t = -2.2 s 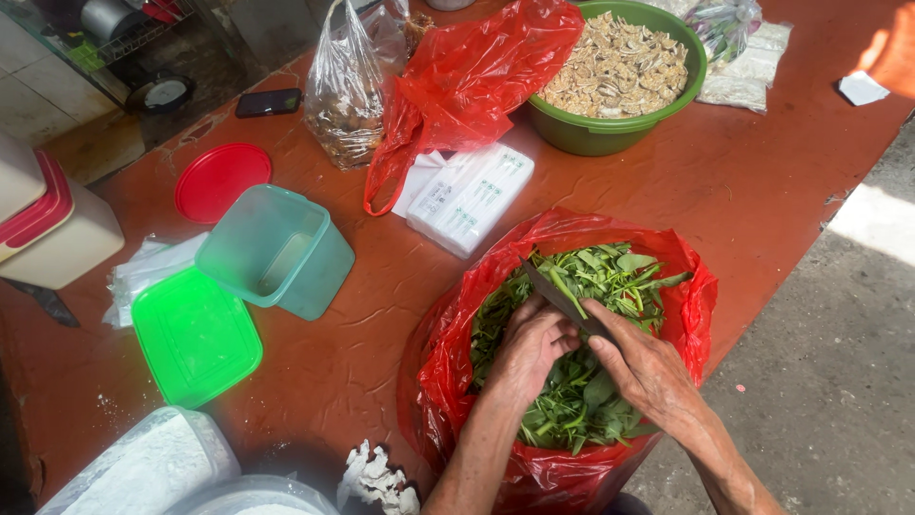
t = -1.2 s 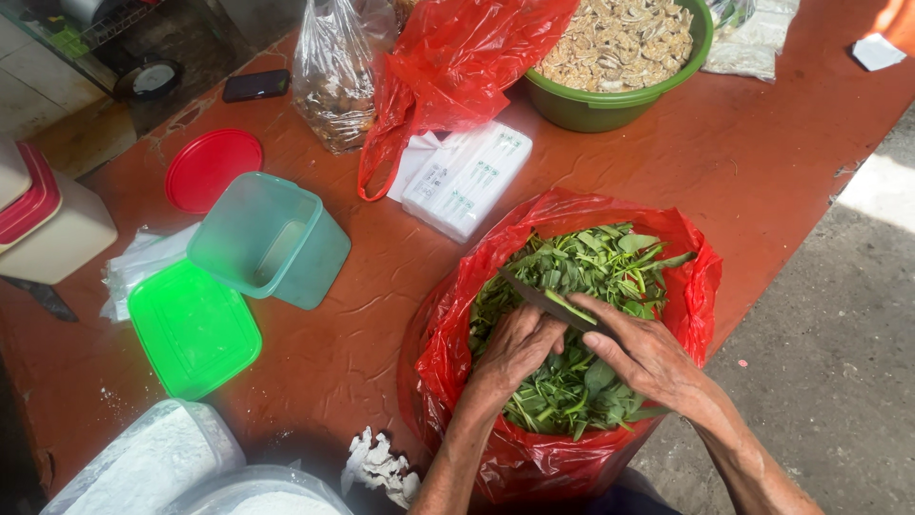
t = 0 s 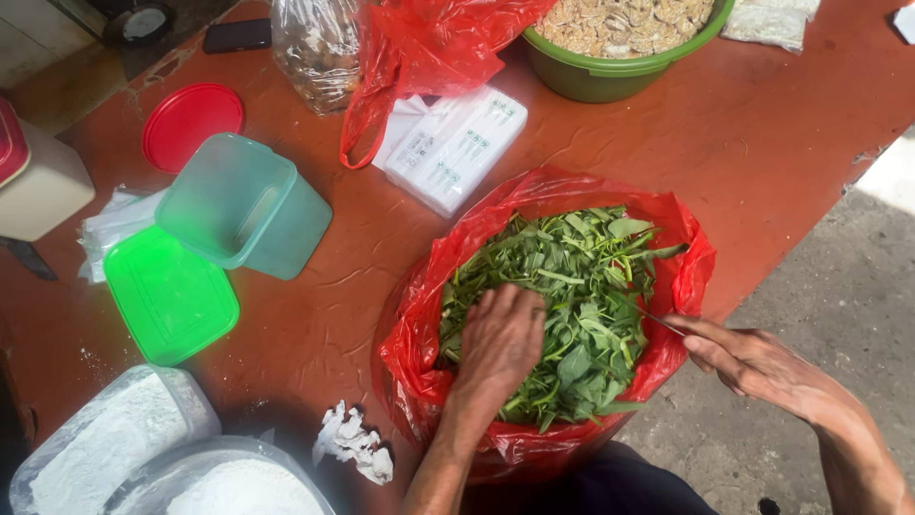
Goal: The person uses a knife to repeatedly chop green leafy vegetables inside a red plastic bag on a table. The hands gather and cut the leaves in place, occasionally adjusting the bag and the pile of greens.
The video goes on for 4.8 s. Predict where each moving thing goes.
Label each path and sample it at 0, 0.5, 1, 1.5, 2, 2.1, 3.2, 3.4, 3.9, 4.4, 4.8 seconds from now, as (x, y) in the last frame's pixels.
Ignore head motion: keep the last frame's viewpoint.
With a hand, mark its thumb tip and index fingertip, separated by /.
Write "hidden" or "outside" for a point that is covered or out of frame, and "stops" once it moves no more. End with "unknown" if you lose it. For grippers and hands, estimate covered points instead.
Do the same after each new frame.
kitchen knife with wooden handle: (666, 325) (654, 322) (622, 340) (621, 319) (605, 317) (606, 311) (589, 336) (588, 336) (586, 334) (585, 327) (584, 323)
left hand: (535, 311)/(533, 302) (513, 298)/(514, 303) (528, 339)/(511, 327) (525, 334)/(522, 322) (561, 329)/(556, 327) (563, 326)/(558, 327) (555, 309)/(563, 303) (559, 307)/(568, 306) (561, 311)/(570, 314) (553, 298)/(570, 319) (563, 293)/(577, 319)
right hand: (705, 352)/(671, 317) (690, 345)/(665, 322) (655, 360)/(636, 333) (644, 335)/(621, 312) (632, 318)/(591, 322) (633, 314)/(594, 325) (615, 355)/(594, 314) (613, 354)/(591, 316) (617, 351)/(592, 317) (613, 348)/(594, 312) (611, 346)/(595, 305)

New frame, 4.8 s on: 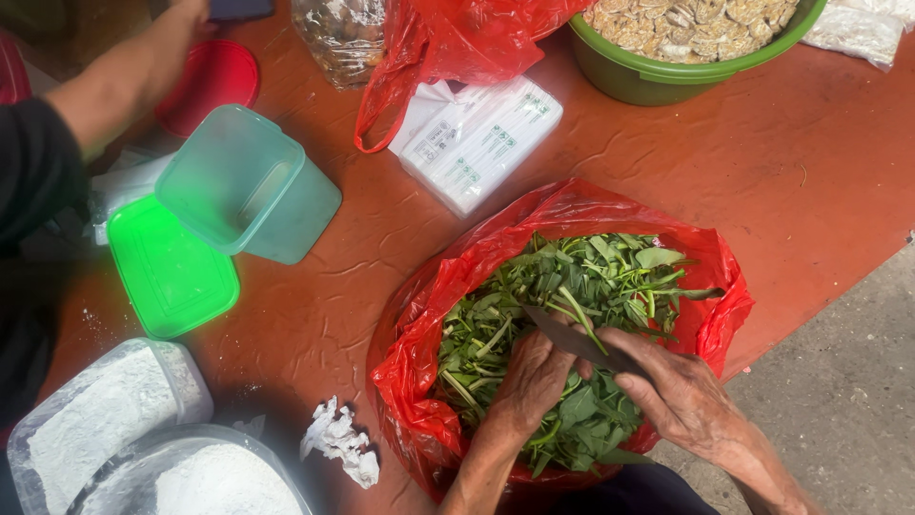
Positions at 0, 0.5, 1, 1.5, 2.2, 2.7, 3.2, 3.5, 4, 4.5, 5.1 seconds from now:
kitchen knife with wooden handle: (595, 351) (587, 345) (595, 314) (577, 402) (594, 224) (584, 381) (625, 249) (623, 330) (658, 324) (618, 383) (579, 264)
pile of chopped leafy greens: (560, 326) (558, 331) (565, 340) (575, 351) (565, 338) (558, 333) (554, 328) (566, 319) (571, 325) (576, 323) (555, 315)
left hand: (575, 326)/(587, 349) (570, 330)/(589, 347) (559, 352)/(562, 375) (484, 330)/(482, 329) (540, 468)/(551, 449) (562, 497)/(573, 470) (545, 477)/(555, 447) (558, 434)/(553, 410) (549, 330)/(543, 330) (519, 349)/(512, 348) (567, 500)/(564, 486)
right hand: (620, 381)/(609, 333) (606, 373)/(597, 325) (619, 332)/(600, 291) (612, 405)/(578, 383) (603, 240)/(604, 224) (634, 390)/(612, 380) (662, 276)/(647, 251) (670, 349)/(648, 316) (710, 377)/(672, 338) (661, 414)/(629, 375) (590, 283)/(577, 266)

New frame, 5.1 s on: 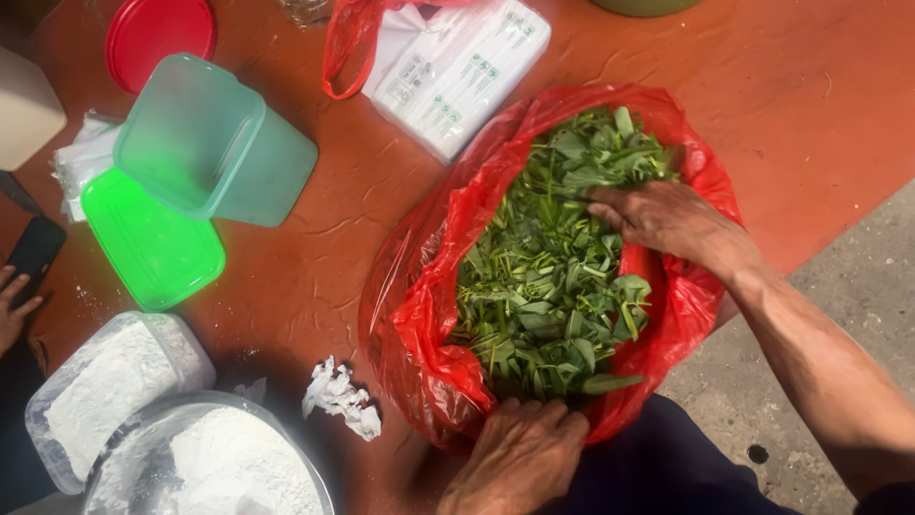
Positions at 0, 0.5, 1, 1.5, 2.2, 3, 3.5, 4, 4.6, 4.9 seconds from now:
kitchen knife with wooden handle: (583, 199) (558, 280) (613, 193) (629, 206) (642, 191) (653, 244) (648, 309) (626, 303) (660, 299) (625, 346)
pile of chopped leafy greens: (558, 257) (560, 266) (573, 247) (591, 252) (581, 263) (573, 261) (569, 265) (574, 258) (585, 258) (586, 256)
left hand: (570, 447)/(567, 433) (560, 461)/(556, 467) (560, 378)/(556, 369) (531, 302)/(516, 239) (525, 318)/(523, 272) (506, 282)/(510, 278) (497, 282)/(494, 262) (463, 283)/(467, 273) (473, 308)/(469, 312) (513, 317)/(517, 318)
right hand: (595, 220)/(582, 202) (584, 294)/(580, 287) (642, 213)/(632, 194) (647, 224)/(631, 200) (664, 201)/(654, 183) (689, 277)/(667, 240) (696, 345)/(673, 312) (671, 331)/(638, 298) (697, 333)/(667, 291) (648, 372)/(613, 324)

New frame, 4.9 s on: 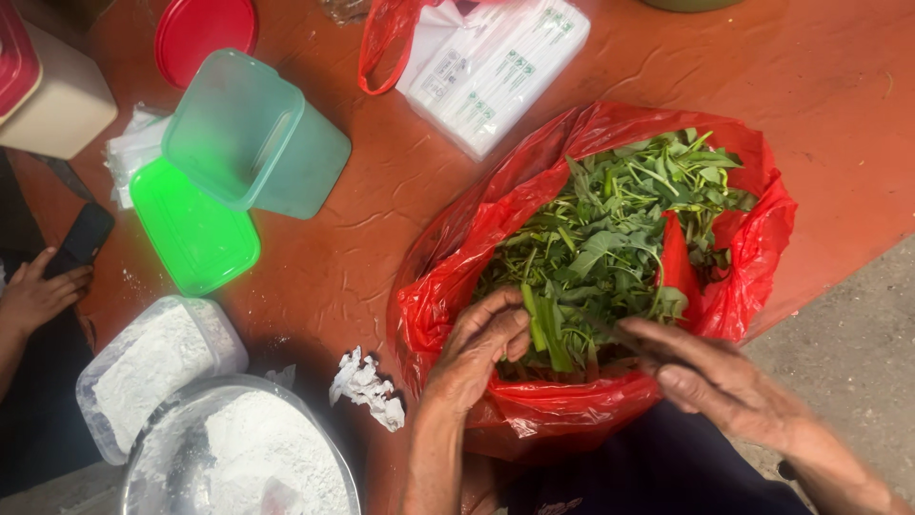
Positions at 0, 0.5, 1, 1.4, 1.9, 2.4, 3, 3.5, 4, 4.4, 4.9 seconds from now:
kitchen knife with wooden handle: (640, 348) (588, 336) (587, 326) (594, 312) (586, 294) (591, 273) (610, 347) (601, 237) (615, 312) (608, 400) (596, 190)
large red plastic bag of greens: (589, 278) (589, 278) (589, 278) (589, 278) (589, 278) (589, 278) (555, 268) (554, 274) (553, 273) (560, 275) (562, 275)
pile of chopped leafy greens: (603, 255) (603, 258) (582, 258) (572, 258) (563, 252) (572, 250) (575, 249) (567, 264) (579, 256) (578, 265) (560, 269)
left hand: (526, 313)/(530, 314) (554, 294)/(568, 287) (560, 292)/(573, 283) (569, 289)/(590, 293) (566, 277)/(584, 258) (580, 303)/(590, 309) (545, 388)/(539, 381) (547, 444)/(536, 426) (551, 406)/(545, 387) (515, 388)/(507, 389) (545, 444)/(551, 431)
right hand: (662, 376)/(630, 325) (615, 369)/(601, 311) (615, 359)/(605, 309) (613, 344)/(609, 302) (599, 323)/(602, 286) (607, 292)/(601, 301) (660, 385)/(613, 351) (635, 271)/(611, 249) (667, 344)/(633, 325) (638, 420)/(614, 385) (609, 216)/(597, 187)

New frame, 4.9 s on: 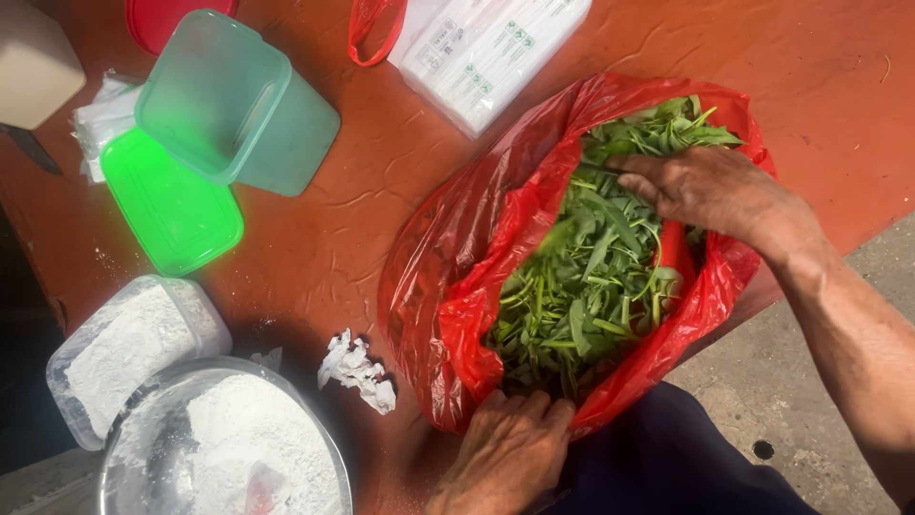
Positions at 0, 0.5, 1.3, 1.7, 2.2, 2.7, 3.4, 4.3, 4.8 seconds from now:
kitchen knife with wooden handle: (603, 169) (666, 291) (646, 325) (569, 244) (544, 195) (827, 232) (819, 215) stops
large red plastic bag of greens: (575, 257) (571, 254) (571, 256) (571, 251) (536, 275) (526, 315) (546, 287) (543, 283) (574, 279)
pile of chopped leafy greens: (595, 252) (592, 243) (604, 236) (572, 266) (502, 293) (593, 266) (593, 266) (503, 267) (516, 281)
left hand: (552, 429)/(557, 416) (578, 425)/(574, 405) (519, 305)/(507, 291) (546, 415)/(547, 409) (449, 448)/(461, 444) (535, 381)/(528, 331) (510, 164)/(518, 128) (500, 185)/(451, 120) (411, 147)/(415, 131)
right hand: (620, 197)/(605, 166) (736, 321)/(692, 281) (675, 347)/(643, 320) (599, 257)/(570, 236) (577, 193)/(577, 174) (849, 232)/(835, 196) (723, 192)/(734, 138) (778, 227)/(766, 118) (800, 133)/(801, 11)

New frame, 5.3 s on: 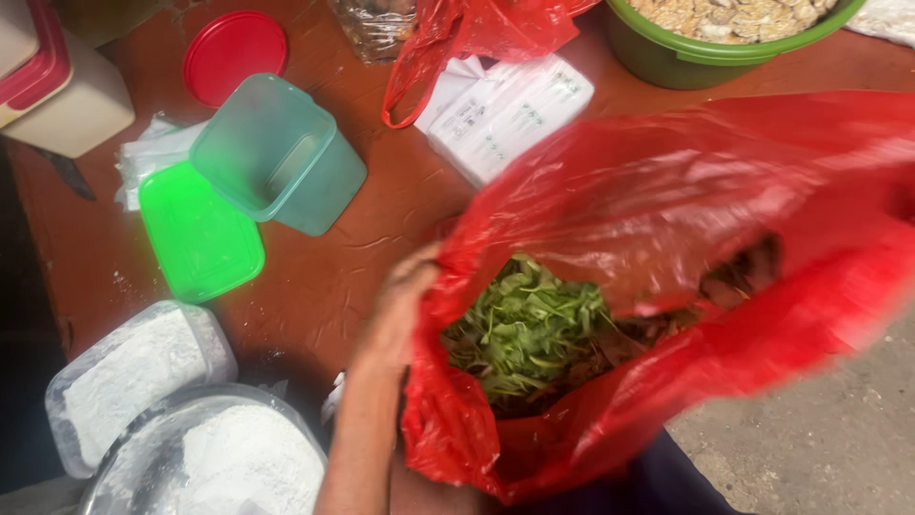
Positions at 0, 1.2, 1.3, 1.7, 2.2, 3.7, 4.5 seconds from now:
large red plastic bag of greens: (622, 293) (613, 270) (613, 270) (605, 284) (583, 272) (600, 297) (601, 286)
pile of chopped leafy greens: (543, 332) (587, 263) (589, 267) (598, 291) (576, 254) (606, 299) (591, 300)
left hand: (434, 261)/(441, 235) (447, 170)/(462, 146) (442, 176)/(456, 149) (442, 183)/(445, 163) (558, 289)/(577, 260) (627, 246)/(617, 215) (493, 314)/(478, 274)
right hand: (825, 197)/(831, 142) (564, 375)/(545, 349) (588, 387)/(553, 365) (615, 436)/(576, 407) (580, 396)/(545, 383) (724, 267)/(731, 257) (675, 241)/(664, 221)

